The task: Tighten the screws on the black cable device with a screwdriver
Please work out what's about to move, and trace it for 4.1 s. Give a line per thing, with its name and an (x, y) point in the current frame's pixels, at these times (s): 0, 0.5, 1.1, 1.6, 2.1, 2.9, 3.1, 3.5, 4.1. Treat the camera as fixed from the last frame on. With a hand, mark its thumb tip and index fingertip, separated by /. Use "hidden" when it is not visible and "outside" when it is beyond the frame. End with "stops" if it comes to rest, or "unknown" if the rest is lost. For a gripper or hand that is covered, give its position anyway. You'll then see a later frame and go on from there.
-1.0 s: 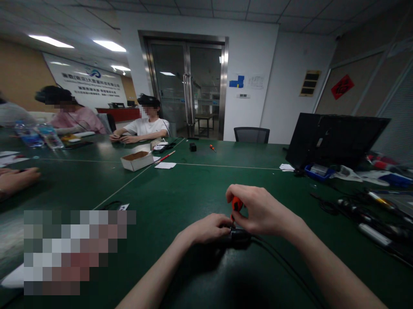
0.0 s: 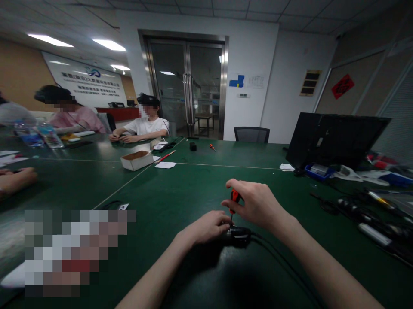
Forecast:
orange and black screwdriver: (234, 199) (234, 192) (235, 192) (230, 191) (236, 193) (236, 191) (234, 191) (237, 192) (234, 191)
right hand: (225, 202)/(227, 192) (229, 197)/(229, 185) (228, 193)/(229, 183) (229, 192)/(228, 181) (227, 192)/(233, 181) (230, 190)/(235, 180) (232, 190)/(231, 181) (230, 190)/(234, 181) (232, 193)/(228, 181)

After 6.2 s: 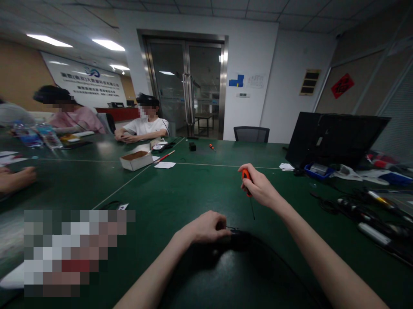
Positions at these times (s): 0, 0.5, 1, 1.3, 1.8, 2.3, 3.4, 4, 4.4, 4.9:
orange and black screwdriver: (247, 185) (249, 236) (317, 282) (372, 278) (376, 250) (276, 210) (247, 222) (250, 220) stops
black and silver cable device: (227, 239) (236, 244) (277, 274) (326, 251) (346, 230) stops
left hand: (230, 233)/(223, 236) (235, 255)/(230, 245) (238, 230)/(242, 228) (237, 230)/(244, 225) (236, 231)/(241, 230) (238, 229)/(240, 233) (236, 219)/(236, 224) (241, 219)/(238, 223) stops
right hand: (243, 179)/(237, 173) (240, 250)/(246, 245) (294, 289)/(295, 289) (350, 272)/(350, 274) (356, 243)/(375, 266) (266, 211)/(266, 211) (242, 222)/(239, 223) stops

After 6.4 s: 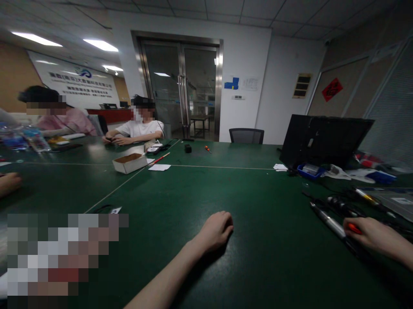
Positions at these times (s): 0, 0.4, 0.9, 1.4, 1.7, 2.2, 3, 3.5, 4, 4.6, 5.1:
orange and black screwdriver: (354, 229) (355, 228) (354, 229) (352, 229) (353, 229) (355, 230) (355, 231) (355, 233) (360, 236) (356, 236) (322, 227)
black and silver cable device: (335, 227) (335, 227) (335, 227) (335, 227) (335, 227) (335, 227) (335, 227) (335, 227) (335, 227) (337, 227) (309, 223)
right hand: (351, 227)/(345, 233) (353, 227)/(344, 231) (347, 230)/(344, 233) (344, 229)/(341, 231) (344, 228)/(341, 230) (344, 229)/(343, 233) (345, 231)/(344, 235) (345, 233)/(346, 238) (352, 236)/(345, 236) (344, 234)/(344, 231) (311, 230)/(311, 229)

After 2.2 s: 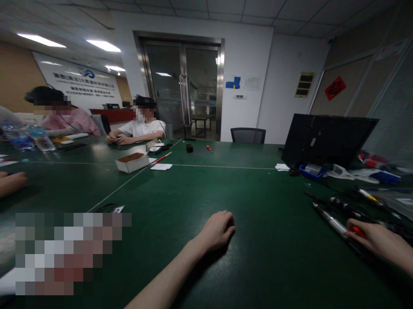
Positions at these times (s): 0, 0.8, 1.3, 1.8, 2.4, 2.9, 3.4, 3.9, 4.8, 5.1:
orange and black screwdriver: (358, 231) (358, 232) (359, 234) (363, 237) (359, 237) (324, 227) (260, 242) (244, 240) (247, 241) (247, 241)
black and silver cable device: (338, 227) (338, 227) (338, 227) (338, 227) (340, 227) (311, 223) (247, 241) (220, 249) (216, 249) (216, 249)
left hand: (233, 229)/(232, 229) (233, 229)/(232, 229) (233, 229)/(232, 229) (233, 229)/(232, 229) (233, 229)/(233, 229) (233, 229)/(233, 229) (241, 253)/(244, 229) (218, 268)/(222, 238) (219, 253)/(221, 245) (220, 253)/(222, 249)
right hand: (347, 229)/(346, 234) (348, 232)/(346, 235) (348, 234)/(349, 238) (355, 237)/(348, 236) (347, 234)/(347, 231) (313, 230)/(313, 229) (252, 255)/(252, 244) (236, 261)/(233, 241) (237, 258)/(235, 244) (236, 257)/(235, 244)

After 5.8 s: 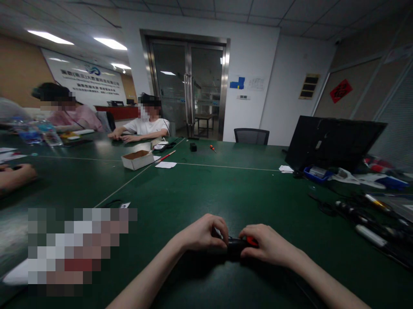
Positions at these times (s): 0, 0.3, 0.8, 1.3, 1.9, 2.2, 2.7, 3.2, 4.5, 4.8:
orange and black screwdriver: (252, 241) (251, 236) (246, 198) (240, 202) (232, 204) (229, 206) (228, 206) (229, 207) (233, 203) (234, 202)
right hand: (241, 257)/(240, 244) (241, 250)/(238, 237) (233, 190)/(239, 192) (228, 200)/(235, 199) (219, 206)/(226, 200) (215, 212)/(222, 202) (217, 212)/(222, 203) (217, 217)/(224, 206) (230, 209)/(230, 199) (231, 206)/(231, 197)

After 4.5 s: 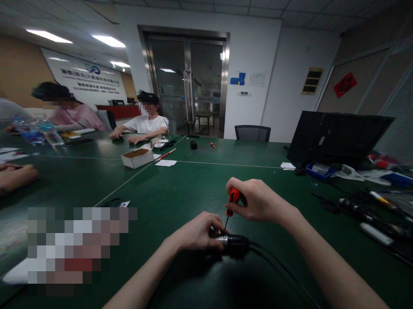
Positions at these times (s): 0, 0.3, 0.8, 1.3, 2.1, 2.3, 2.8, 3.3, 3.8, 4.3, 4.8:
orange and black screwdriver: (232, 202) (233, 200) (234, 200) (242, 209) (245, 246) (245, 246) (246, 244) (256, 206) (246, 201) (235, 206) (232, 208)
left hand: (222, 252)/(229, 241) (225, 244)/(229, 242) (226, 238)/(224, 245) (224, 242)/(230, 247) (223, 241)/(229, 248) (225, 244)/(231, 246) (225, 247)/(230, 243) (228, 245)/(230, 243) (228, 246)/(232, 248) stops
right hand: (230, 207)/(229, 197) (231, 205)/(230, 195) (231, 204)/(231, 196) (235, 211)/(239, 206) (240, 258)/(242, 247) (243, 259)/(241, 247) (241, 258)/(241, 244) (235, 207)/(243, 203) (237, 204)/(238, 194) (227, 213)/(228, 201) (225, 214)/(227, 203)

